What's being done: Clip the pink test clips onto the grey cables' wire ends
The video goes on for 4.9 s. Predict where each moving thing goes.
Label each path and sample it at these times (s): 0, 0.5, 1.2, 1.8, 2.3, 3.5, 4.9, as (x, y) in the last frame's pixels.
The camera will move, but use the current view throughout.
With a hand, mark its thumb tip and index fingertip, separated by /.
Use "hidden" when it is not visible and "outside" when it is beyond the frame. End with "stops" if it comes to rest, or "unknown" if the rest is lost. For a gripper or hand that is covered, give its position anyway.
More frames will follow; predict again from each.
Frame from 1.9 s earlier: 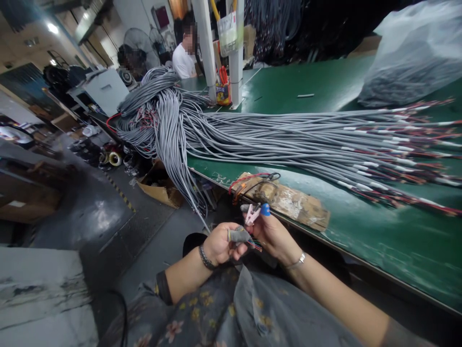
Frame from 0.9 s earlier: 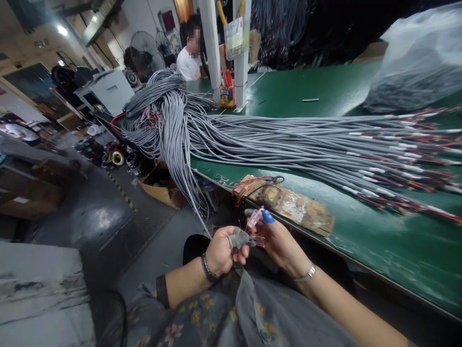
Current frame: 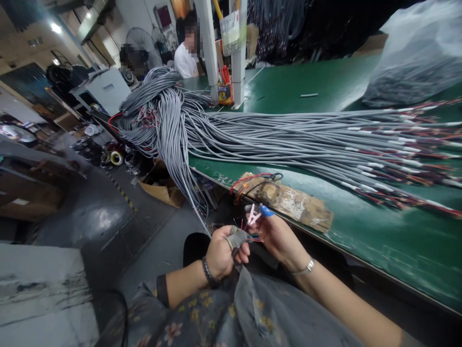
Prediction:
left hand: (246, 231)/(243, 240) (248, 228)/(244, 238) (253, 238)/(246, 250) (253, 235)/(248, 245) (251, 237)/(246, 248) (246, 230)/(242, 238) (247, 233)/(243, 242)
right hand: (260, 204)/(250, 214) (263, 205)/(245, 213) (252, 229)/(250, 235) (253, 237)/(253, 237) (246, 233)/(249, 237) (246, 229)/(250, 235) (249, 227)/(253, 234)

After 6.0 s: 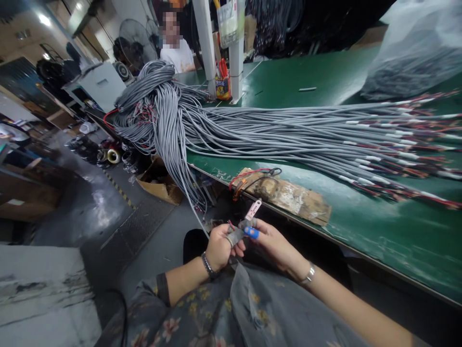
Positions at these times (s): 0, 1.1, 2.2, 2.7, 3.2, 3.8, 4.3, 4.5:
right hand: (245, 228)/(246, 231) (264, 202)/(249, 215) (262, 204)/(253, 215) (259, 201)/(248, 210) (252, 231)/(247, 231) (253, 225)/(250, 231) (262, 201)/(250, 213) (260, 202)/(247, 208)

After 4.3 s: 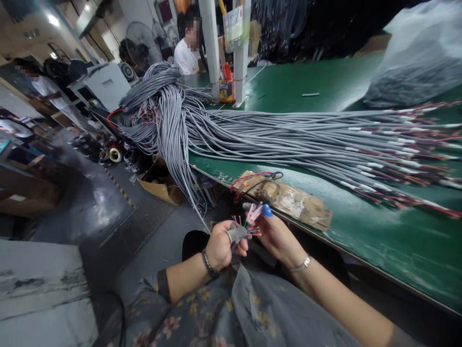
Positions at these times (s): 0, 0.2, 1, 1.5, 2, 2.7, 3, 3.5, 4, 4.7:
left hand: (248, 227)/(244, 235) (250, 228)/(246, 235) (247, 226)/(243, 235) (247, 229)/(242, 238) (247, 225)/(242, 233) (261, 245)/(250, 246) (249, 230)/(242, 237) (251, 234)/(245, 242) (255, 236)/(246, 242) (242, 230)/(241, 236)
right hand: (263, 204)/(251, 216) (261, 205)/(248, 211) (263, 204)/(251, 212) (264, 207)/(250, 215) (260, 207)/(248, 213) (246, 236)/(247, 239) (251, 234)/(250, 232) (248, 228)/(249, 235) (246, 227)/(248, 234) (258, 222)/(251, 229)

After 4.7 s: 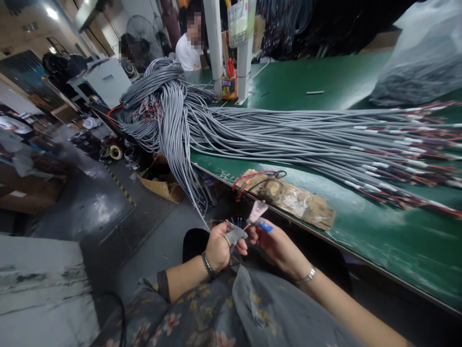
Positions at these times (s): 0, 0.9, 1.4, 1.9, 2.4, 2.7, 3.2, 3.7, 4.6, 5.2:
left hand: (244, 228)/(242, 234) (255, 227)/(252, 234) (253, 230)/(249, 236) (253, 225)/(249, 232) (255, 225)/(251, 234) (251, 228)/(247, 237) (257, 239)/(248, 246) (245, 226)/(242, 235) (246, 228)/(241, 235) (251, 232)/(245, 238)
right hand: (260, 221)/(253, 227) (266, 203)/(253, 212) (265, 207)/(253, 214) (261, 204)/(252, 216) (263, 204)/(251, 210) (264, 216)/(251, 225) (248, 232)/(249, 234) (249, 229)/(250, 233) (250, 227)/(249, 231) (249, 224)/(251, 227)

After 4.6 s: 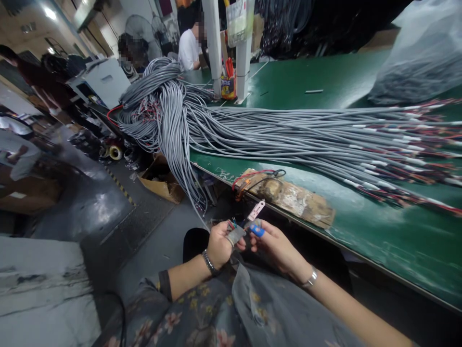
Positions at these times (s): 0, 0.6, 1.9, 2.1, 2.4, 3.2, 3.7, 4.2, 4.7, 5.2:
left hand: (246, 227)/(241, 234) (251, 231)/(245, 237) (244, 227)/(242, 234) (247, 231)/(244, 238) (245, 227)/(243, 234) (245, 226)/(240, 234) (247, 226)/(245, 233) (251, 221)/(249, 229) (248, 226)/(246, 234) (250, 221)/(248, 229)
right hand: (250, 226)/(249, 231) (249, 224)/(251, 226) (247, 229)/(248, 230) (251, 225)/(251, 224) (264, 209)/(252, 218) (246, 224)/(246, 229) (263, 209)/(249, 217) (266, 204)/(248, 212) (271, 203)/(251, 211) (264, 204)/(249, 209)

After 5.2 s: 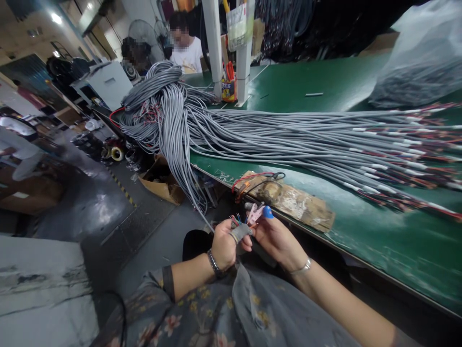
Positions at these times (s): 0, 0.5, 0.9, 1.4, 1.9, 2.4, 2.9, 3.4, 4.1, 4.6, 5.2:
small bunch of grey cables: hidden hidden hidden hidden hidden hidden (265, 164) (269, 166) (301, 169) (285, 72) hidden
left hand: (249, 223)/(247, 231) (242, 225)/(242, 233) (245, 228)/(242, 229) (242, 227)/(244, 227) (241, 228)/(241, 233) (218, 221)/(222, 217) (235, 169)/(235, 157) (236, 167)/(233, 156) (289, 177)/(286, 164) (304, 73)/(291, 82) (19, 231)/(67, 203)
right hand: (263, 206)/(248, 211) (267, 204)/(250, 213) (262, 208)/(251, 213) (263, 207)/(252, 214) (268, 208)/(253, 214) (297, 212)/(287, 218) (322, 179)/(321, 183) (322, 175)/(319, 182) (347, 161)/(339, 166) (350, 164)/(343, 170) (341, 176)/(346, 183)

